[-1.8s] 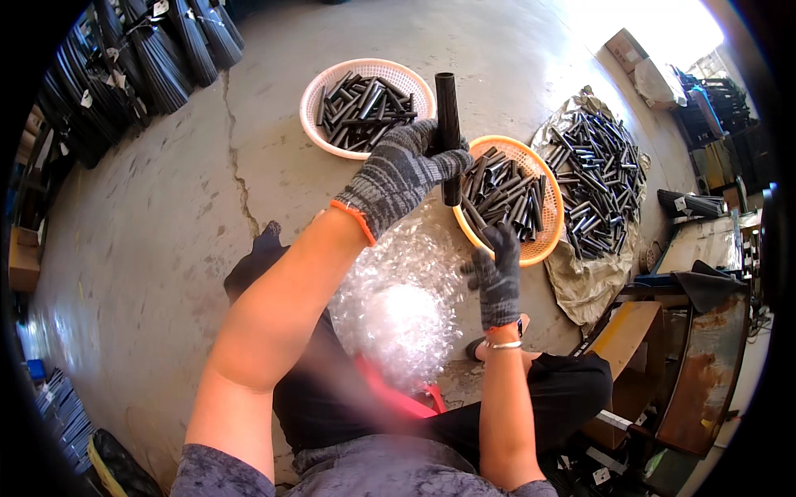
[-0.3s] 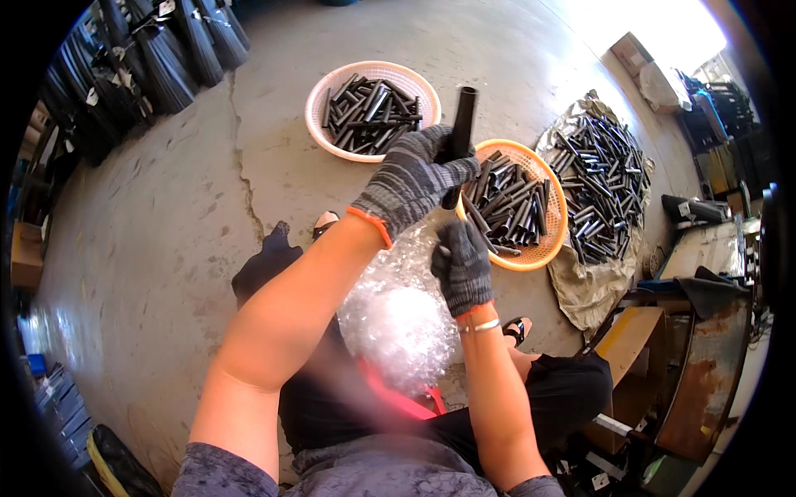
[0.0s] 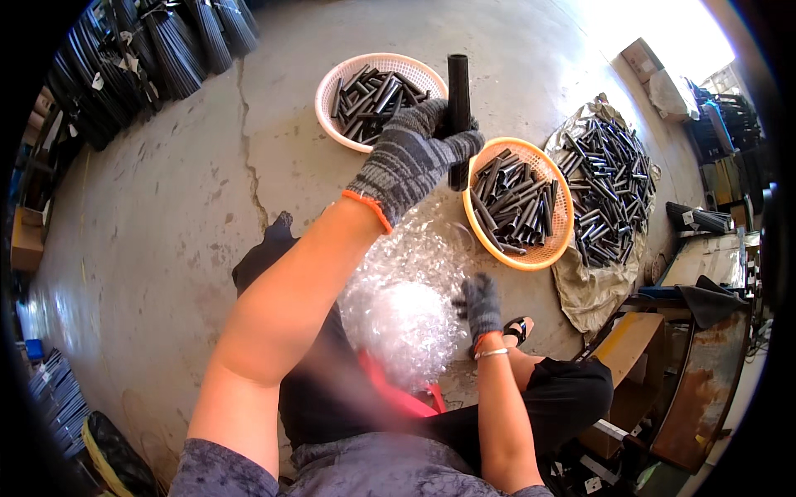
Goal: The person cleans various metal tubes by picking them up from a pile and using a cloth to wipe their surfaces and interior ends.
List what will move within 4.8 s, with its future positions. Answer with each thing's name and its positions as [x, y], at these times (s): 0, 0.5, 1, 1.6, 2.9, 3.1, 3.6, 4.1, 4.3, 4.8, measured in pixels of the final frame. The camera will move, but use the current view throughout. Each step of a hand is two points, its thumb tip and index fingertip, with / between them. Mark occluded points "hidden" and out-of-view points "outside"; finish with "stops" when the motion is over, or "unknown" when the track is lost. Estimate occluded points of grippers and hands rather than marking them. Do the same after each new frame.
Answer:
black metal tube: [459, 122] [473, 130] [475, 146] [471, 135] [430, 145] [406, 94] stops
left hand: [478, 139]/[473, 132] [492, 142]/[486, 135] [497, 165]/[494, 155] [496, 149]/[488, 141] [464, 212]/[462, 200] [464, 186]/[458, 168] [459, 223]/[456, 196] [447, 221]/[448, 209] [441, 226]/[444, 213] [490, 227]/[486, 195]
right hand: [466, 282]/[476, 274] [460, 287]/[459, 292] [468, 237]/[456, 241] [473, 208]/[464, 203] [428, 209]/[420, 205] [406, 220]/[401, 219] [482, 229]/[484, 229] [482, 193]/[483, 190] [488, 208]/[484, 189] [533, 208]/[527, 196]

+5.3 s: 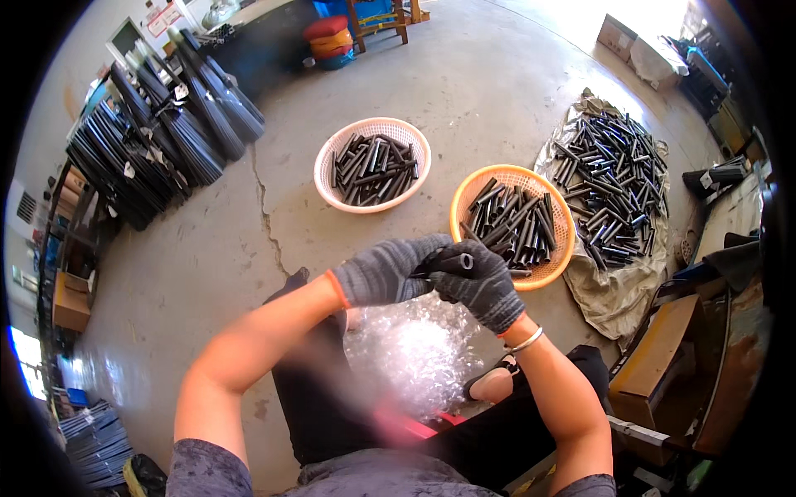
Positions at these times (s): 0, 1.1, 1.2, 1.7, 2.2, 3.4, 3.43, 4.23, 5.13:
black metal tube: [442, 265] [431, 280] [433, 281] [429, 297] [427, 302] [420, 270] [420, 273] [410, 272] [400, 269]
left hand: [442, 284]/[460, 250] [422, 282]/[435, 265] [425, 288]/[437, 270] [422, 311]/[438, 291] [420, 315]/[441, 296] [422, 294]/[429, 278] [421, 293]/[428, 276] [412, 290]/[417, 274] [410, 280]/[418, 263]
right hand: [438, 279]/[440, 262] [449, 289]/[447, 283] [449, 291]/[447, 285] [450, 306]/[448, 298] [457, 298]/[461, 289] [515, 250]/[524, 235] [539, 242]/[548, 230] [709, 415]/[707, 417] [573, 255]/[572, 247]

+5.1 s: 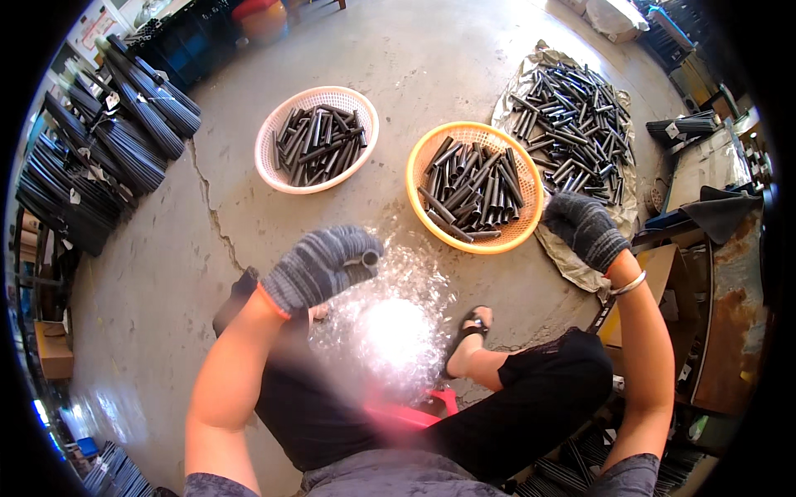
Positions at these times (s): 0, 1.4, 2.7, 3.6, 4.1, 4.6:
black metal tube: [357, 261] [472, 259] [504, 248] [503, 234] [510, 224] [510, 224]
black metal tube: [437, 205] [437, 205] [437, 205] [460, 215] [462, 178] [462, 178]
black metal tube: hidden [465, 202] [465, 202] [475, 214] [470, 188] [474, 223]
small scraper blade: hidden [484, 259] [530, 255] [516, 246] stops
left hand: [370, 271]/[376, 251] [476, 272]/[474, 258] [477, 245]/[478, 235] [444, 220]/[451, 221] [462, 212]/[473, 193] [468, 246]/[471, 228]
right hand: [551, 221]/[549, 212] [482, 264]/[483, 254] [528, 268]/[532, 260] [517, 256]/[520, 249] stops

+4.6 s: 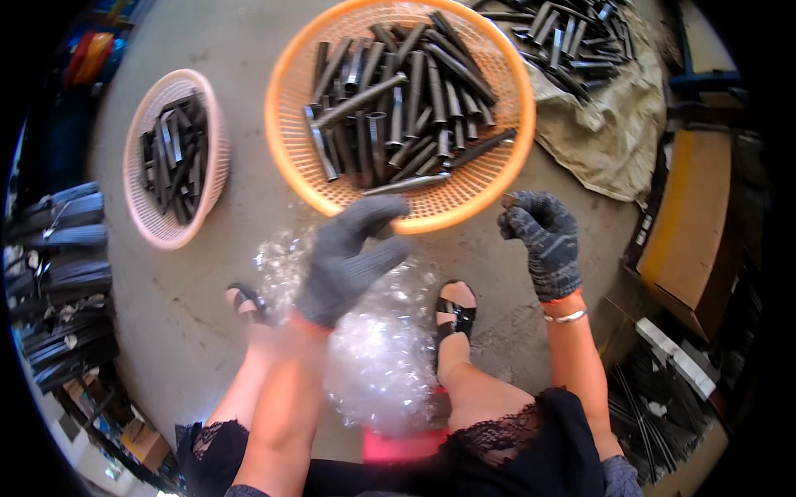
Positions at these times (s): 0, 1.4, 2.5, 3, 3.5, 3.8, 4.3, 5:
black metal tube: [405, 185] [405, 185] [408, 184] [436, 226] [433, 249] [447, 252] [449, 259] [442, 292]
small scraper blade: [507, 201] [506, 214] [502, 216] [471, 225] [470, 239] [472, 242] [469, 249] [464, 259]
left hand: [403, 253]/[399, 212] [351, 304]/[362, 270] [382, 189]/[382, 185] [440, 250]/[433, 211] [450, 271]/[441, 238] [459, 277]/[452, 244] [453, 296]/[445, 257] [450, 315]/[461, 277]
right hand: [513, 215]/[511, 201] [512, 223]/[509, 213] [509, 225]/[506, 217] [476, 240]/[475, 222] [472, 257]/[469, 235] [471, 263]/[468, 237] [472, 263]/[467, 245] [476, 256]/[474, 245]

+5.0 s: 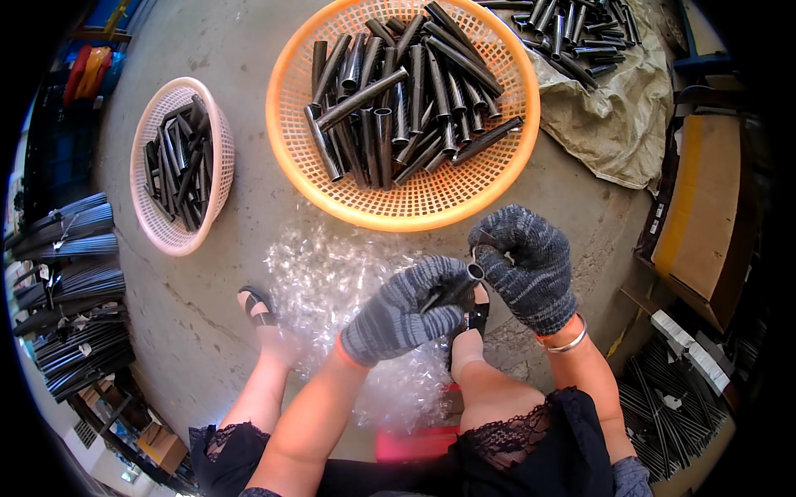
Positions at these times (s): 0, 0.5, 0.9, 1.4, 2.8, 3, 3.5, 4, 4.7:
black metal tube: [453, 290] [413, 263] [460, 249] [445, 268] [457, 294] [451, 280] [444, 284] [439, 299] [444, 202]
small scraper blade: [474, 256] [521, 214] [480, 246] [470, 261] hidden [482, 282] [481, 272] [475, 275] [513, 125]
left hand: [461, 313]/[471, 274] [439, 277]/[449, 242] [463, 269]/[470, 216] [452, 288]/[445, 206] [457, 322]/[467, 282] [449, 304]/[447, 265] [448, 308]/[452, 274] [464, 327]/[465, 286] [445, 205]/[455, 181]
right hand: [486, 252]/[483, 241] [528, 221]/[530, 211] [479, 264]/[486, 249] [468, 279]/[464, 255] [486, 270]/[485, 251] [478, 292]/[480, 276] [482, 287]/[477, 266] [475, 284]/[474, 268] [528, 131]/[524, 125]

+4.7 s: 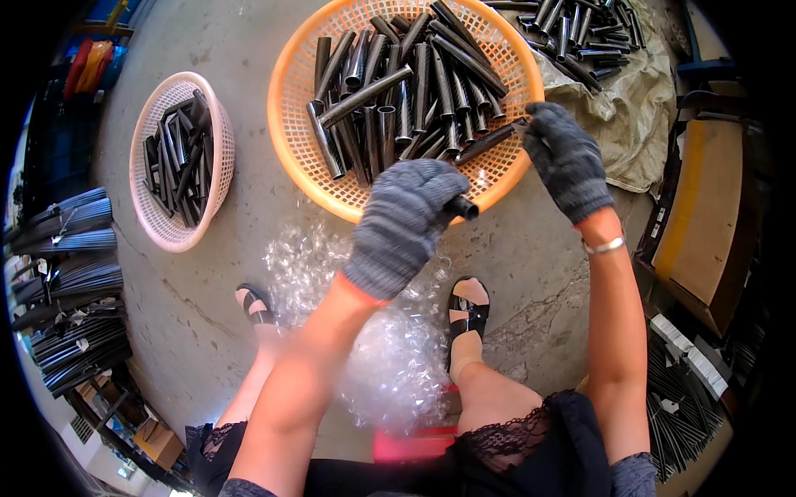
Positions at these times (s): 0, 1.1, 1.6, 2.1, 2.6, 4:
black metal tube: [490, 142] [474, 202] stops
black metal tube: [367, 96] [367, 96] [367, 96] [362, 134] [416, 227] [440, 313]
orange plastic basket: [405, 109] [405, 109] [406, 125] [402, 132] stops
small scraper blade: [521, 127] [520, 181] [502, 187] [510, 186] [479, 229] [449, 287]
left hand: [451, 205]/[462, 181] [447, 221]/[440, 180] [417, 256]/[417, 234] [419, 152]/[426, 142] [428, 241]/[421, 196] [448, 334]/[451, 302]
right hand: [536, 133]/[532, 127] [529, 195]/[526, 181] [514, 193]/[510, 184] [520, 196]/[516, 184] [497, 247]/[496, 230] [462, 285]/[462, 265]

